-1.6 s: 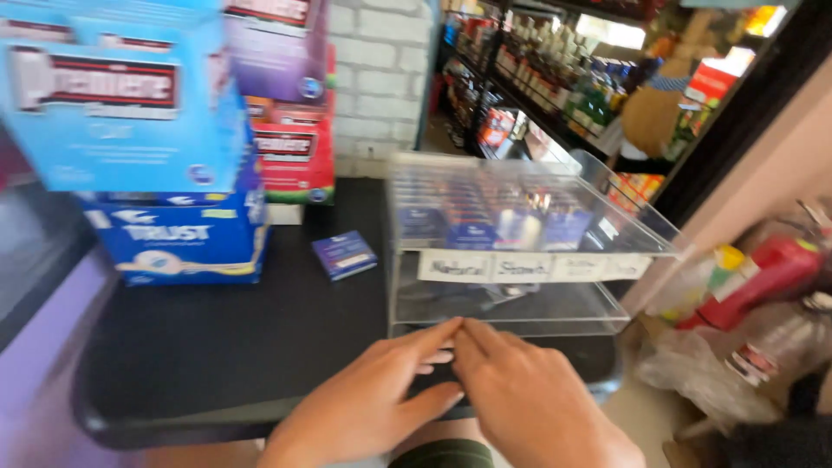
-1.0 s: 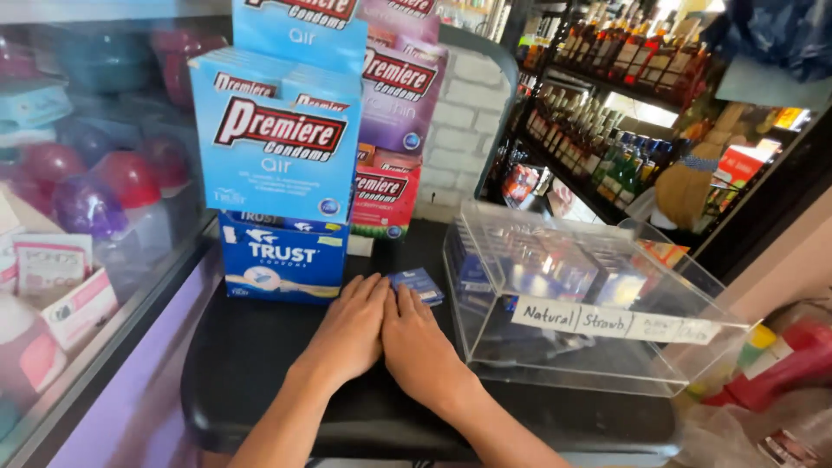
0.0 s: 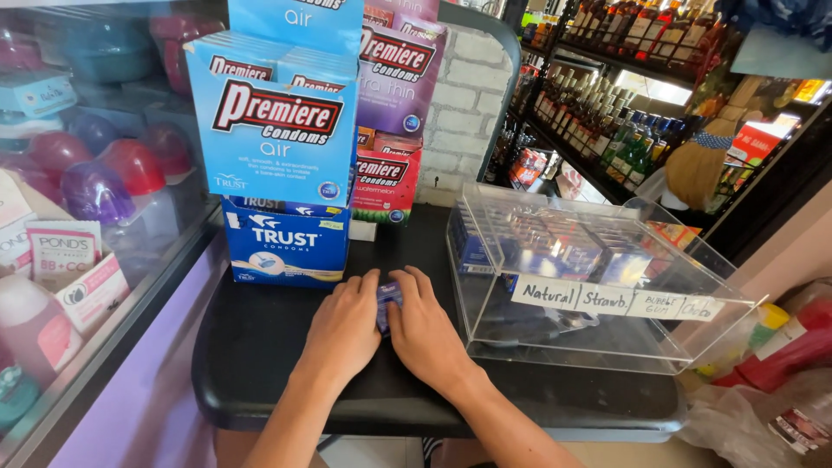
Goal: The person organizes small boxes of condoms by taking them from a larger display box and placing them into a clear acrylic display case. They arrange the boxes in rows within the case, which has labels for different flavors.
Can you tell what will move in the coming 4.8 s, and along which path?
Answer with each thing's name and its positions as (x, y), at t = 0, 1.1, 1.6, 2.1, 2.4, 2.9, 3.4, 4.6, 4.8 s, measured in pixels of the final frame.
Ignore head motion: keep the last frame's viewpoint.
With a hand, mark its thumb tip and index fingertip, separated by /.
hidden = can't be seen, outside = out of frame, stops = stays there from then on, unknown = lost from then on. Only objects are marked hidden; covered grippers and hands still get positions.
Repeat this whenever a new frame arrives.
small dark blue Trust condom box: (387, 303) (373, 303) (371, 298) (360, 304) (365, 298) (379, 296) (369, 298) (667, 339) (697, 304)
clear acrylic display case with flavor labels: (581, 276) (581, 276) (581, 276) (581, 276) (581, 276) (581, 276) (581, 276) (581, 276) (599, 270)
left hand: (372, 319)/(377, 273) (369, 294)/(354, 263) (355, 291)/(339, 267) (348, 285)/(346, 269) (336, 283)/(364, 288) (363, 310)/(358, 286) (353, 307)/(339, 290) (667, 353)/(663, 327) (692, 316)/(698, 287)
right hand: (393, 304)/(397, 271) (403, 289)/(402, 277) (406, 285)/(401, 278) (373, 310)/(381, 276) (378, 298)/(386, 255) (399, 307)/(406, 279) (387, 313)/(400, 296) (684, 374)/(745, 354) (709, 352)/(740, 325)

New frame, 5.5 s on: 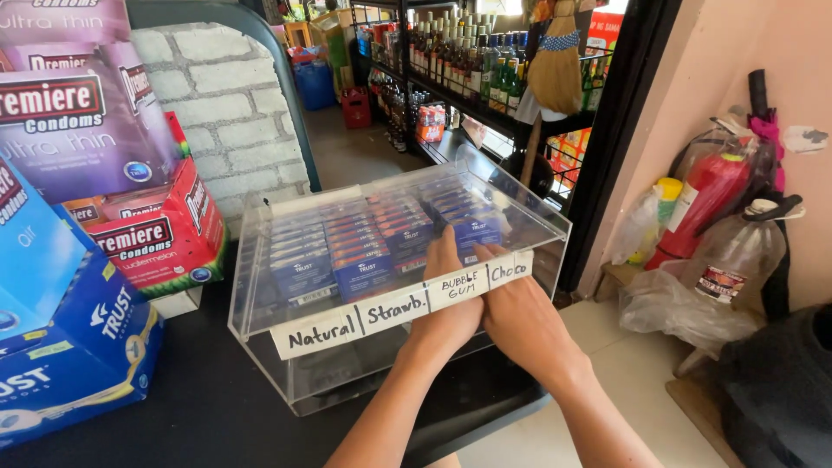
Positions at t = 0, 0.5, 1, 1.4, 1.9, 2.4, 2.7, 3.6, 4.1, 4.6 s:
clear acrylic display case with flavor labels: (397, 279) (397, 279) (414, 287) (417, 289) (380, 329) (368, 323) (367, 328) (372, 326) (307, 347) (297, 352)
left hand: (479, 266)/(447, 225) (479, 292)/(451, 240) (445, 389)/(441, 352) (380, 404)/(373, 387) (313, 396)/(301, 384) (529, 441)/(496, 380) (508, 461)/(496, 404) outside/(271, 442) outside/(224, 440) outside/(277, 440)
right hand: (490, 295)/(481, 248) (493, 308)/(481, 277) (541, 298)/(557, 270) (540, 301)/(541, 291) (546, 359)/(543, 333) (519, 217)/(485, 226) (523, 236)/(506, 235) (547, 381)/(557, 373) (412, 455)/(430, 463) (477, 219)/(486, 202)

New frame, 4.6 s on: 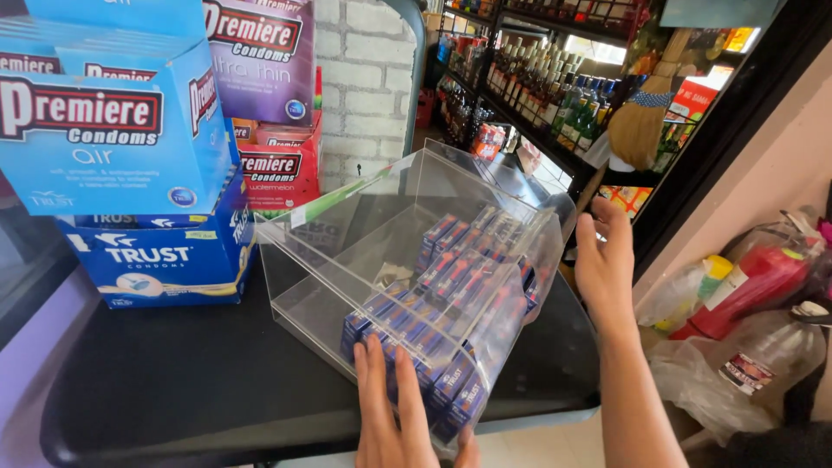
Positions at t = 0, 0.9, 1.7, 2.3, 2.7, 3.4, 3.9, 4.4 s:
clear acrylic display case with flavor labels: (419, 286) (452, 266) (439, 247) (431, 223) (425, 219) (425, 210) stops
left hand: (458, 427)/(394, 352) (344, 353)/(316, 255) (322, 312)/(308, 279) (327, 281)/(315, 268) (326, 273)/(313, 262) (362, 297)/(351, 298) (474, 316)/(458, 271) (473, 317)/(454, 280)
right hand: (585, 221)/(594, 210) (594, 298)/(597, 287) (550, 308)/(563, 269) (531, 270)/(543, 240) (523, 263)/(534, 238) (519, 257)/(528, 234) (519, 259)/(525, 244) (517, 259)/(528, 251)

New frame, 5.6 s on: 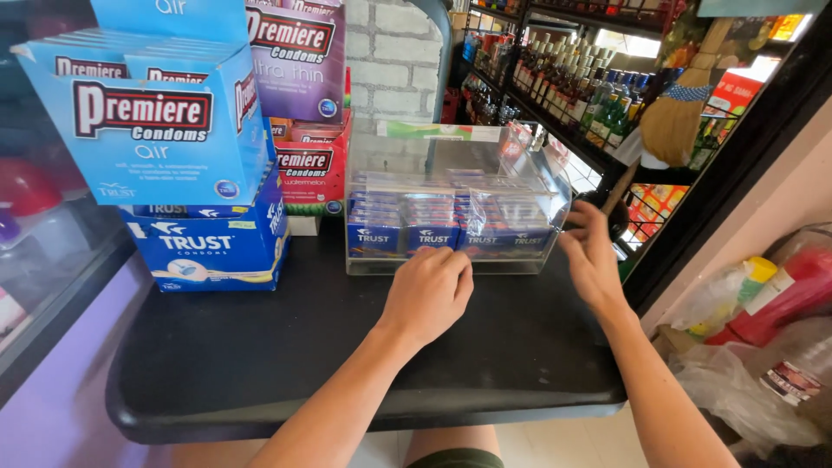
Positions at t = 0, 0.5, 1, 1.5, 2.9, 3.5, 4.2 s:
light blue Premiere Air display carton: (159, 110) (159, 110) (145, 91) (124, 92) (200, 299) (236, 303) (270, 323)
bunch of small light blue Premiere boxes: hidden hidden hidden hidden (204, 342) (216, 344) (324, 380)
left hand: (468, 269)/(462, 269) (204, 126)/(148, 81) (74, 70)/(33, 53) (52, 134)/outside (288, 376)/(180, 326) (305, 379)/(112, 342) (339, 414)/(259, 342)
right hand: (562, 236)/(576, 204) (459, 150)/(469, 119) (174, 98)/(188, 26) (217, 132)/(222, 46) (320, 338)/(310, 275) (237, 372)/(167, 322) (350, 402)/(260, 338)

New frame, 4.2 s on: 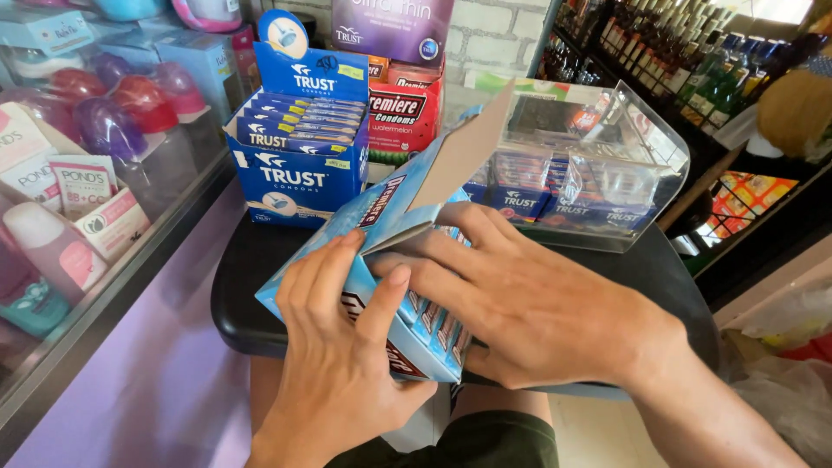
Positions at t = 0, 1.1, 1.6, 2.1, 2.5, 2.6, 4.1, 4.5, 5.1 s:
light blue Premiere Air display carton: (377, 254) (296, 229) (297, 211) stops
bunch of small light blue Premiere boxes: (435, 319) (515, 229) (484, 256) (477, 236) (471, 233) (468, 232) (471, 222) stops
small light blue Premiere condom box: hidden hidden hidden hidden hidden hidden (483, 253) (575, 252) (598, 241)
left hand: (437, 353)/(400, 269) (280, 282)/(208, 166) (500, 292)/(446, 197) (489, 267)/(450, 190) (466, 261)/(473, 204) (463, 255)/(466, 198) (474, 312)/(439, 238) (547, 281)/(530, 220) (571, 264)/(560, 249)
right hand: (458, 344)/(388, 266) (538, 277)/(509, 153) (499, 301)/(503, 188) (482, 286)/(514, 195) (480, 275)/(494, 198) (479, 275)/(494, 199) (494, 289)/(513, 243) (584, 246)/(575, 225) (619, 245)/(622, 221)

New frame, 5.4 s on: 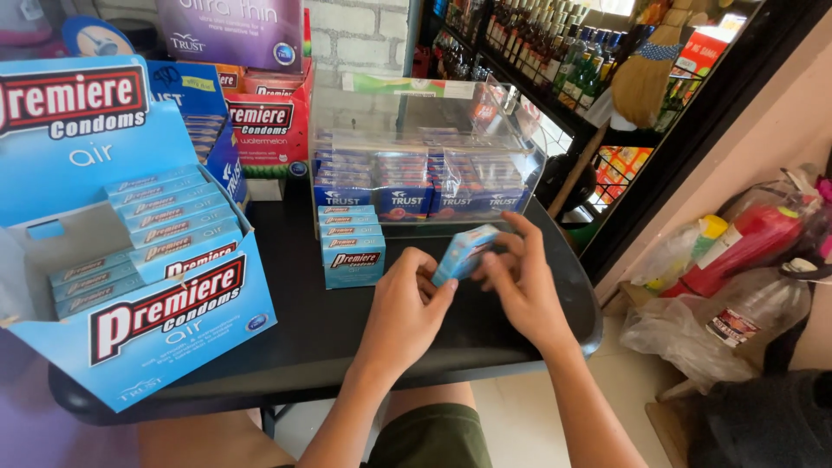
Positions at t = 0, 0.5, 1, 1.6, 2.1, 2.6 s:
small light blue Premiere condom box: (464, 255) (501, 252) (472, 292) (522, 248) (511, 247) (497, 248)
left hand: (452, 283)/(436, 276) (472, 295)/(463, 246) (485, 307)/(463, 260) (459, 291)/(447, 264) (381, 280)/(373, 252) (339, 283)/(287, 231)
right hand: (486, 263)/(502, 217) (522, 246)/(497, 241) (495, 270)/(485, 262) (535, 246)/(532, 231) (527, 231)/(537, 229) (370, 272)/(378, 228)

